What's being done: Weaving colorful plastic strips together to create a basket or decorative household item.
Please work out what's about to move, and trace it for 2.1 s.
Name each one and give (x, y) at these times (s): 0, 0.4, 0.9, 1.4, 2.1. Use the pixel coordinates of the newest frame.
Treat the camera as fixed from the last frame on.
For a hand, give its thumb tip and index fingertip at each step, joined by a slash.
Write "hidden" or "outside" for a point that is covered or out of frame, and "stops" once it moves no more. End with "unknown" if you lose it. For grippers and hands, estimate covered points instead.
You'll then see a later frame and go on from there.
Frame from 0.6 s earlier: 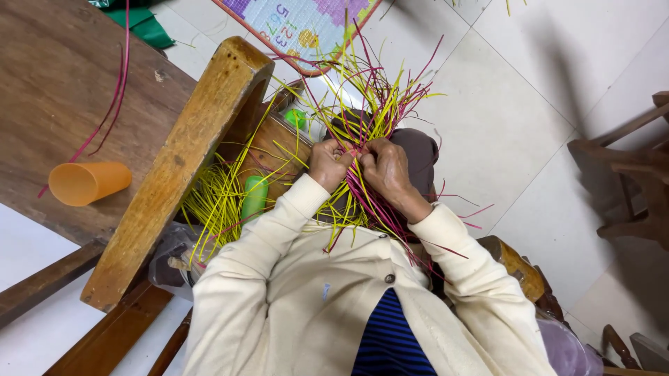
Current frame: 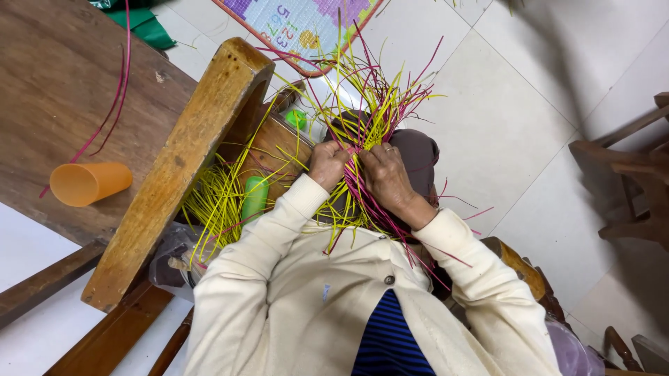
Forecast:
right hand: (364, 160)/(360, 157) (366, 162)/(361, 159) (362, 146)/(361, 144) (363, 154)/(364, 155) (365, 163)/(363, 160)

